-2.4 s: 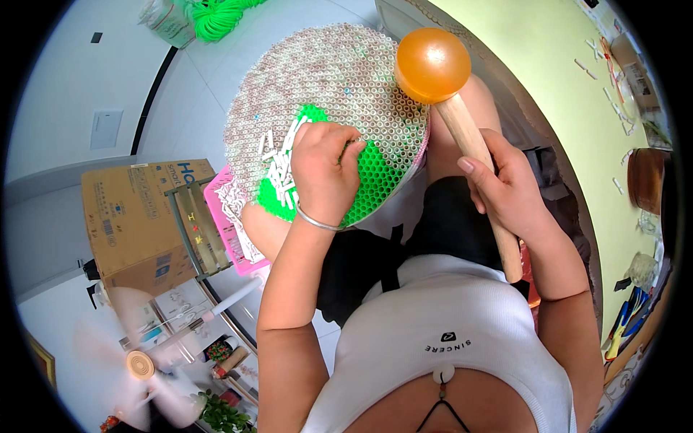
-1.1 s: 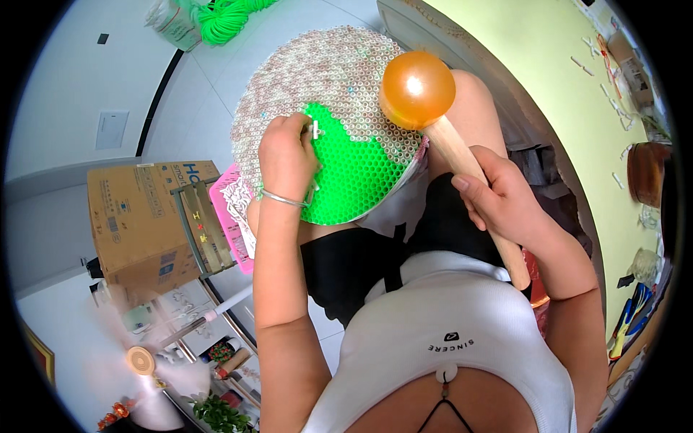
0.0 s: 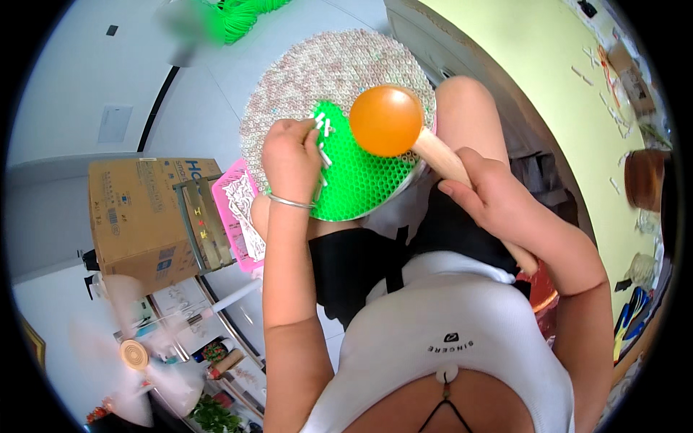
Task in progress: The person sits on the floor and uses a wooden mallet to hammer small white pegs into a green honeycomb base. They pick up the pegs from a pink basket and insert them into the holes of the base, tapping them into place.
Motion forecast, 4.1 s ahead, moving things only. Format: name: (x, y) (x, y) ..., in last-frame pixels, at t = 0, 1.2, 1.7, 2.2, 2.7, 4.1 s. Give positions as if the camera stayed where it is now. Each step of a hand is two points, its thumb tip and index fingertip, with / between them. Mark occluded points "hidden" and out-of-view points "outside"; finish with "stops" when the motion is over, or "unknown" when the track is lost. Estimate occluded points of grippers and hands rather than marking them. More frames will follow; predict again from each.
wooden mallet with orange head: (422, 142) (427, 118) (445, 136) (423, 148) (443, 139) (444, 137)
small white peg: (318, 124) (361, 145) hidden hidden hidden hidden
left hand: (312, 132)/(312, 119) (352, 146)/(348, 140) (382, 147)/(385, 146) (315, 127)/(317, 122) (320, 137)/(321, 130) (368, 143)/(368, 139)
right hand: (441, 181)/(450, 172) (450, 168)/(464, 169) (461, 184)/(466, 189) (443, 195)/(459, 186) (458, 186)/(465, 193) (461, 186)/(469, 192)

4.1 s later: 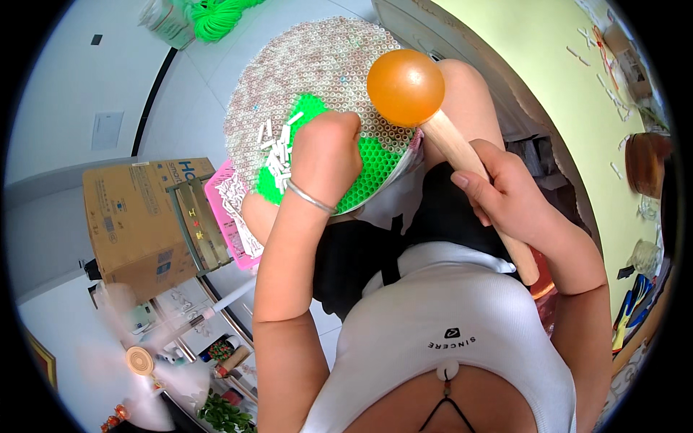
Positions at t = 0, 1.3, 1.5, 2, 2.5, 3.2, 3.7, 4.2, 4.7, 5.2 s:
wooden mallet with orange head: (433, 124) (427, 127) (426, 128) (425, 130) (419, 132) (430, 109) (377, 135) (410, 121) (391, 137) (431, 116)
small white peg: hidden (320, 133) (339, 133) (347, 132) (345, 132) (342, 132) hidden hidden hidden hidden
small white peg: (295, 118) (295, 118) (295, 118) (295, 118) (295, 118) (295, 118) (295, 118) (295, 118) (303, 124) (312, 130)
left hand: (354, 134)/(354, 130) (325, 143)/(320, 123) (347, 141)/(341, 126) (345, 137)/(341, 133) (351, 139)/(345, 133) (341, 134)/(337, 125) (292, 138)/(289, 129) (344, 133)/(340, 127) (290, 129)/(291, 128) (315, 133)/(313, 126)
right hand: (453, 176)/(462, 181) (444, 178)/(452, 183) (443, 179)/(452, 182) (443, 180)/(451, 182) (437, 182)/(446, 181) (445, 163)/(456, 173) (403, 185)/(420, 168) (429, 179)/(438, 177) (408, 194)/(425, 179) (449, 169)/(457, 178)

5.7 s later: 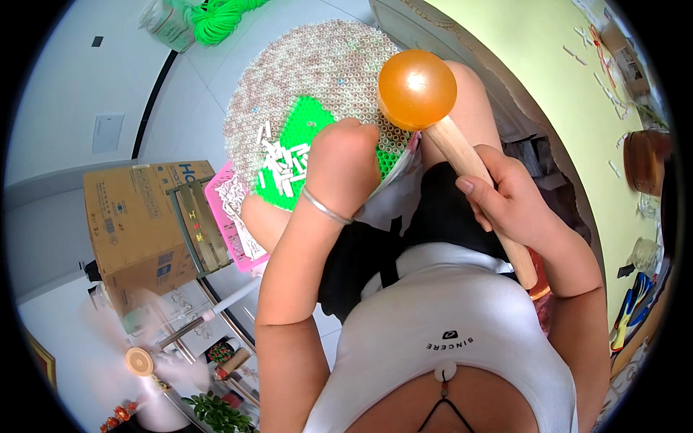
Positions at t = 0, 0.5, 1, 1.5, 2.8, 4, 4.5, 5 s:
wooden mallet with orange head: (441, 129) (417, 148) (434, 134) (434, 135) (405, 146) (428, 132) stops
left hand: (373, 141)/(373, 138) (297, 149)/(296, 140) (311, 144)/(314, 132) (364, 142)/(361, 136) (308, 151)/(300, 141) (347, 155)/(351, 149) (345, 145)/(345, 140) (351, 142)/(350, 138)
right hand: (456, 180)/(464, 187) (439, 194)/(455, 183) (451, 183)/(462, 189) (450, 184)/(461, 190) (433, 205)/(442, 191) (442, 181)/(451, 184) stops

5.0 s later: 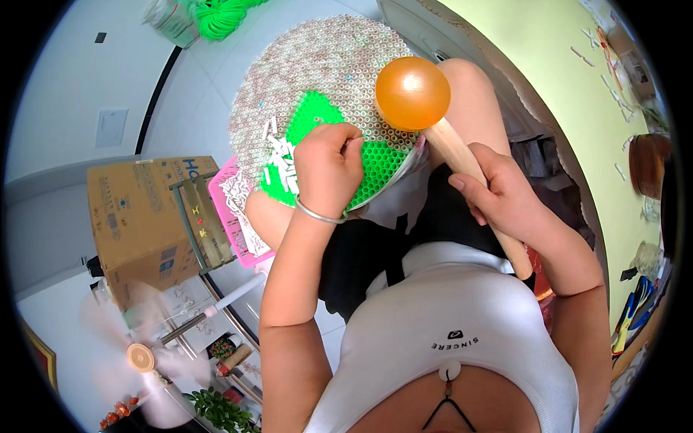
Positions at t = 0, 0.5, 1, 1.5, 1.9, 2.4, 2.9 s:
wooden mallet with orange head: (439, 131) (395, 155) (434, 124) (388, 153) (420, 125) (420, 127) (379, 147)
small white peg: hidden hidden hidden (309, 165) (325, 155) hidden hidden
left hand: (359, 138)/(357, 134) (319, 144)/(320, 135) (352, 138)/(349, 136) (301, 167)/(299, 158) (317, 160)/(318, 152) (346, 137)/(342, 130) (296, 166)/(294, 158)
right hand: (450, 180)/(461, 184) (423, 203)/(432, 180) (449, 174)/(461, 182) (417, 199)/(433, 182) (436, 173)/(450, 182) (437, 175)/(451, 181) (408, 191)/(426, 174)

